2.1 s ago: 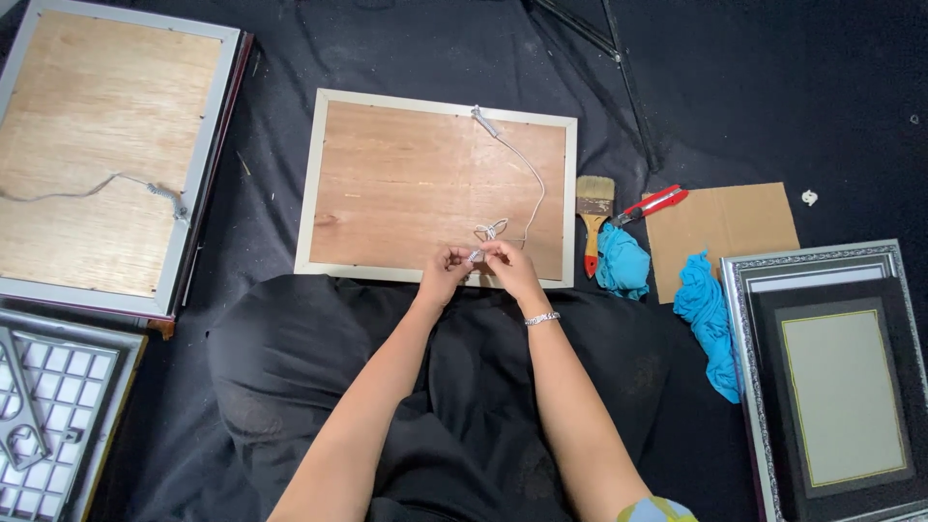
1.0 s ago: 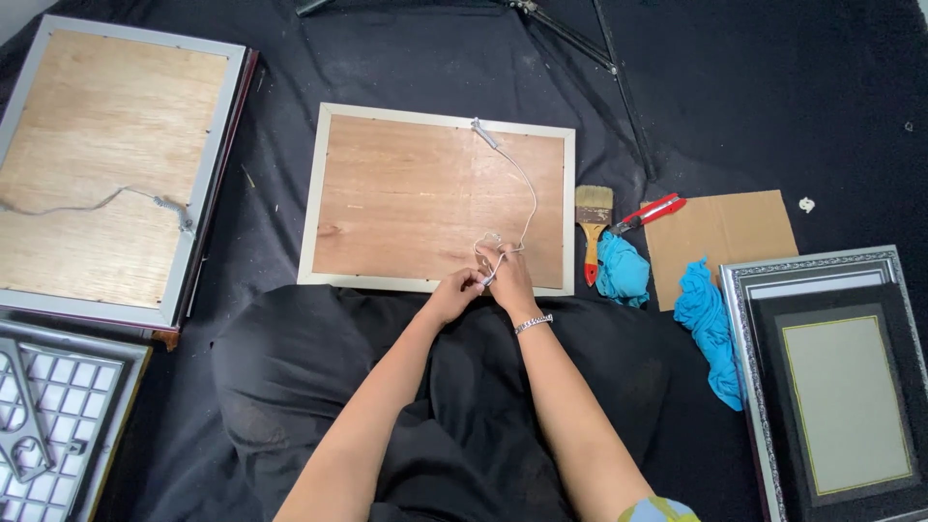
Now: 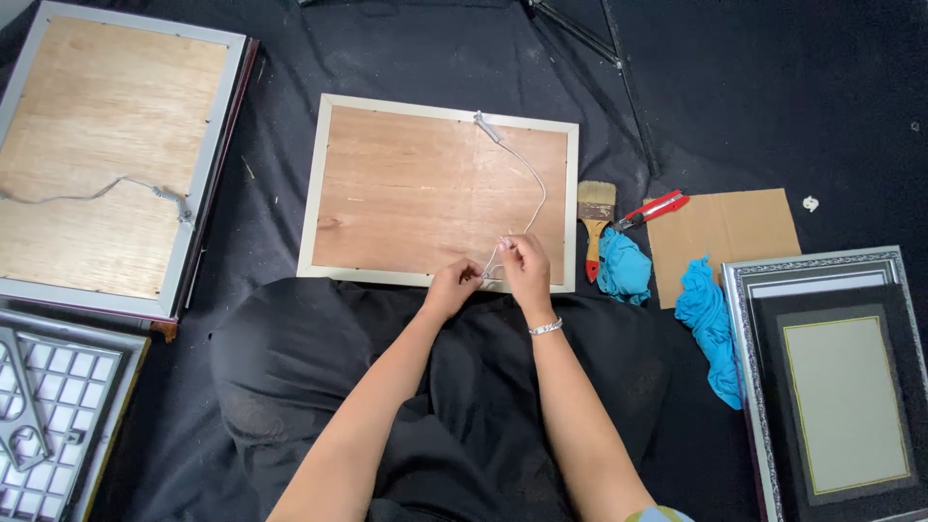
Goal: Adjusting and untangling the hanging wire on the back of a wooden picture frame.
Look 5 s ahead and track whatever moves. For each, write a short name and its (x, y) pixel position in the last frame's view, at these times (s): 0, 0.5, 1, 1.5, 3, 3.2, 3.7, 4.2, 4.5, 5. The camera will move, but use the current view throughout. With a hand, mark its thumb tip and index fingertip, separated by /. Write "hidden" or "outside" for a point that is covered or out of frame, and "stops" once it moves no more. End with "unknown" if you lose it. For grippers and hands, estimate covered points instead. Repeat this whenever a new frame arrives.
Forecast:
white hanging cord: (525, 226) (526, 228) (518, 233) (514, 224) (519, 210) (510, 204) (491, 233) (490, 234) (494, 237) (508, 235)
left hand: (481, 283)/(480, 275) (475, 286)/(472, 280) (471, 264)/(458, 261) (485, 280)/(483, 268) (466, 266)/(464, 256) (470, 270)/(467, 261) (471, 261)/(469, 257) (466, 259)/(470, 261) (473, 268)/(472, 266) (471, 267)/(472, 259)
right hand: (497, 245)/(499, 241) (462, 257)/(463, 231) (491, 266)/(486, 263) (478, 272)/(465, 252) (525, 217)/(529, 210) (499, 186)/(506, 182) (485, 261)/(482, 256) (485, 253)/(484, 245) (473, 253)/(476, 246) (495, 249)/(496, 245)

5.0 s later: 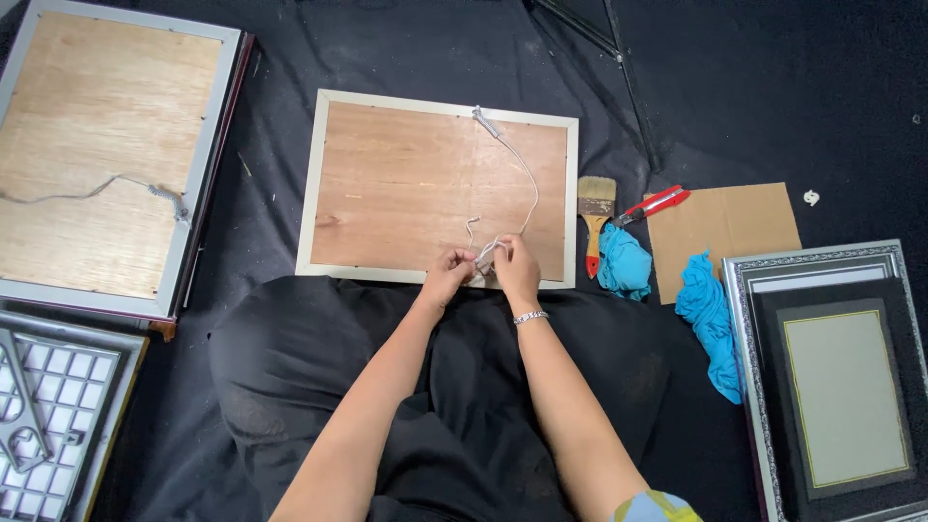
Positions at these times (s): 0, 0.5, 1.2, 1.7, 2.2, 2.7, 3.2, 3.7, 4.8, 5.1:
white hanging cord: (510, 233) (508, 234) (507, 234) (505, 234) (519, 233) (500, 209) (500, 223) (506, 222) (497, 230) (506, 237)
left hand: (474, 266)/(474, 258) (460, 258)/(461, 251) (461, 262)/(460, 253) (458, 260)/(457, 251) (474, 267)/(471, 259) (478, 260)/(471, 253) (472, 259)/(470, 251) (488, 284)/(491, 280) (458, 258)/(458, 250) (471, 269)/(471, 260)
right hand: (497, 248)/(499, 243) (479, 263)/(480, 252) (470, 262)/(480, 246) (480, 269)/(481, 263) (498, 239)/(493, 242) (489, 192)/(486, 193) (486, 259)/(485, 246) (486, 254)/(471, 222) (501, 252)/(500, 233) (509, 263)/(504, 255)

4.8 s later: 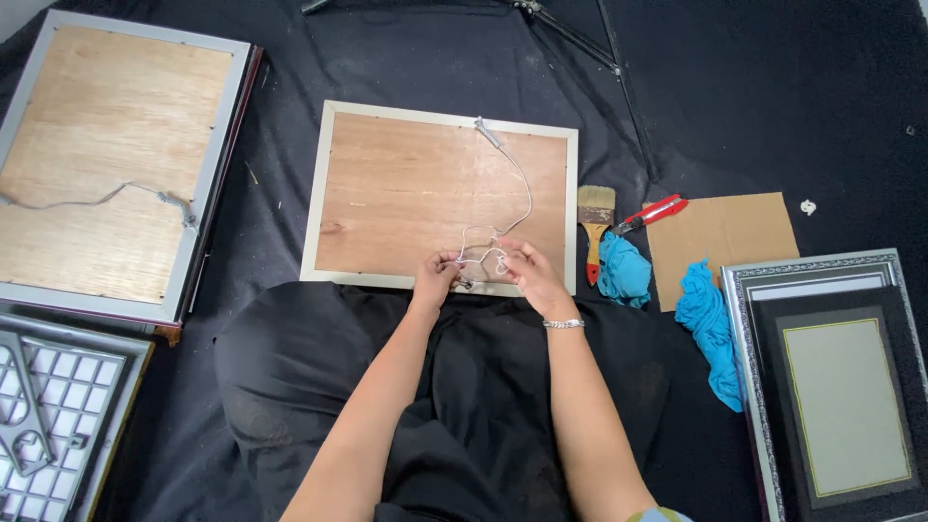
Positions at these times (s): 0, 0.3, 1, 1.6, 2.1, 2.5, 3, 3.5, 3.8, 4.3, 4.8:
left hand: (459, 264)/(458, 256) (471, 275)/(471, 267) (467, 265)/(464, 256) (488, 285)/(492, 277) (460, 266)/(461, 257) (462, 265)/(461, 257) (483, 277)/(477, 271) (471, 268)/(469, 258) (476, 266)/(474, 259) (459, 257)/(459, 261) (457, 259)/(455, 256)
right hand: (501, 258)/(500, 239) (509, 269)/(504, 262) (529, 243)/(524, 250) (488, 255)/(480, 229) (490, 262)/(491, 259) (506, 264)/(508, 255) (486, 226)/(485, 215) (494, 266)/(489, 265) (489, 255)/(480, 236) (440, 245)/(427, 226) (486, 262)/(487, 258)

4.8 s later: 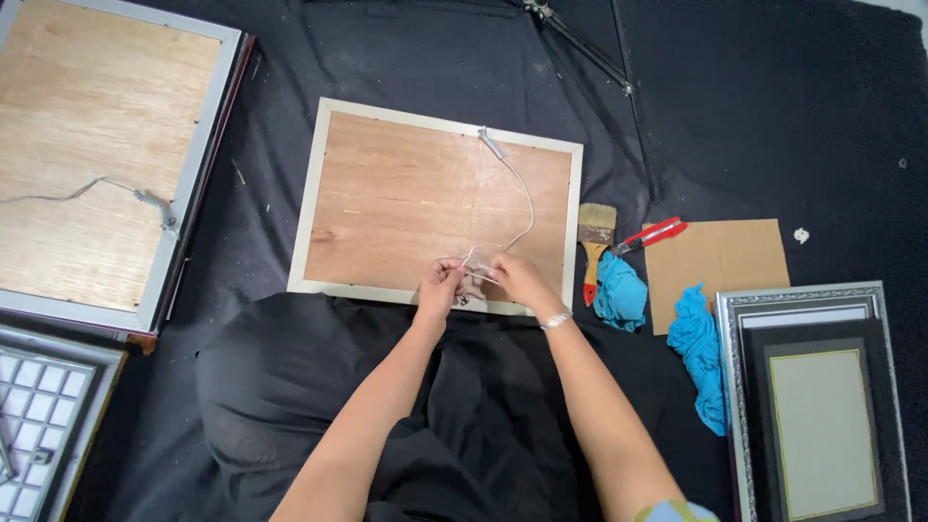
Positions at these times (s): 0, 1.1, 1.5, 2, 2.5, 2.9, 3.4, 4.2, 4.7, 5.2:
white hanging cord: (505, 246) (502, 228) (490, 224) (495, 237) (509, 239) (499, 246) (494, 249) (536, 231) (524, 244) (531, 251)
left hand: (461, 270)/(459, 266) (475, 280)/(472, 276) (475, 277)/(470, 269) (474, 273)/(478, 268) (492, 296)/(493, 294) (452, 261)/(453, 260) (463, 259)/(459, 249) (471, 272)/(473, 268) (463, 268)/(463, 265) (456, 277)/(455, 273)
right hand: (491, 275)/(492, 271) (476, 242)/(479, 230) (492, 237)/(500, 220) (491, 261)/(484, 259) (476, 272)/(463, 247) (482, 268)/(483, 263) (514, 269)/(525, 253) (588, 238)/(579, 225) (501, 259)/(520, 240) (474, 294)/(470, 283)

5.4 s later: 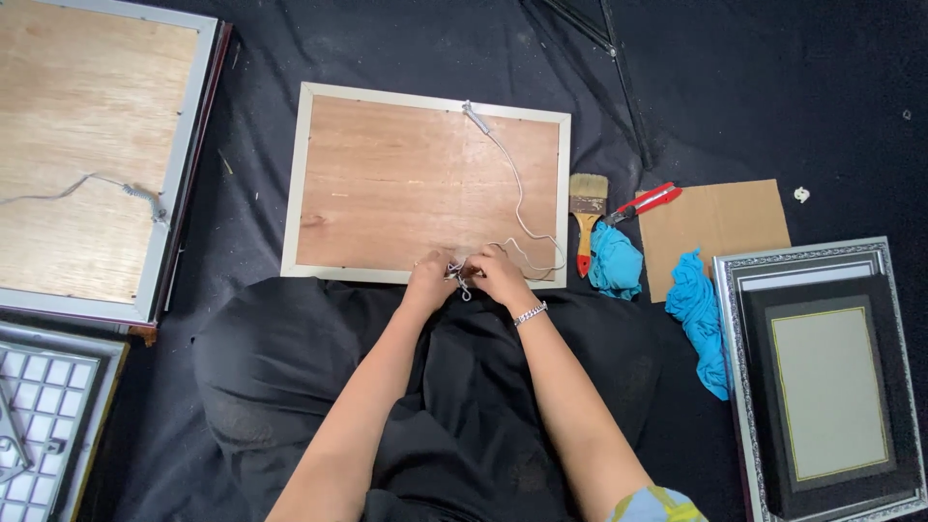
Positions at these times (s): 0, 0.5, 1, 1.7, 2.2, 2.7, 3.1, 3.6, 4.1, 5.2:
white hanging cord: (522, 236) (523, 236) (523, 234) (518, 232) (523, 234) (519, 221) (539, 220) (531, 218) (532, 214) (521, 211)
left hand: (455, 282)/(455, 266) (459, 266)/(453, 263) (456, 263)/(450, 260) (445, 257)/(440, 256) (443, 239)/(445, 238) (460, 272)/(467, 263) (463, 268)/(467, 263) stops
right hand: (471, 280)/(464, 269) (473, 281)/(464, 268) (476, 266)/(477, 262) (520, 249)/(520, 245) (463, 263)/(462, 264) (508, 225)/(502, 229) (578, 213)/(569, 230) (524, 241)/(541, 220) (533, 224)/(542, 225) (518, 230)/(523, 235)

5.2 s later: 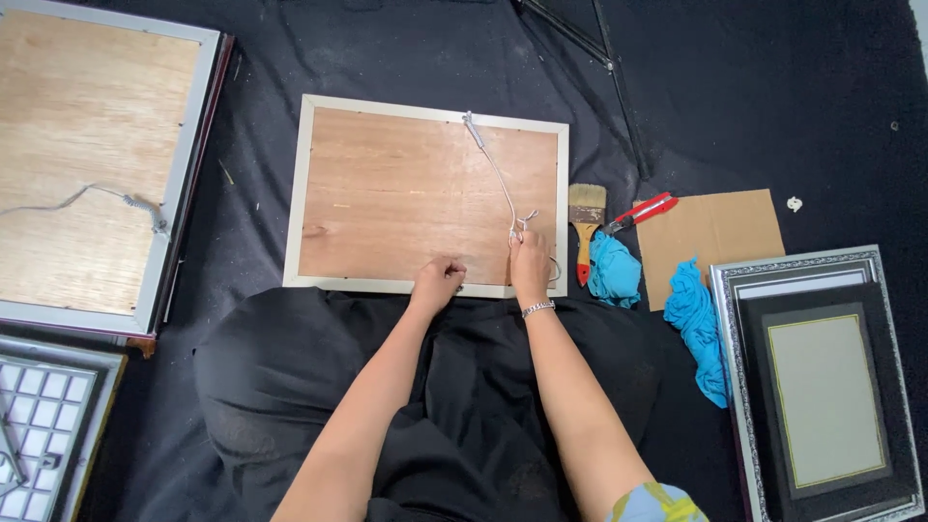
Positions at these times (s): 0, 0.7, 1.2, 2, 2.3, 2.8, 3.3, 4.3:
white hanging cord: (516, 220) (521, 209) (574, 131) (584, 143) (585, 144) (584, 145) (585, 151) (588, 151)
left hand: (463, 278)/(463, 271) (423, 238)/(424, 228) (411, 239)/(413, 234) (433, 250)/(409, 211) (436, 245)/(409, 208) stops
right hand: (514, 239)/(519, 244) (517, 230)/(520, 236) (573, 143)/(604, 135) (461, 144)/(474, 141) (463, 142)/(472, 141) (469, 142)/(473, 145) (473, 149)/(479, 152) (493, 142)/(486, 148)

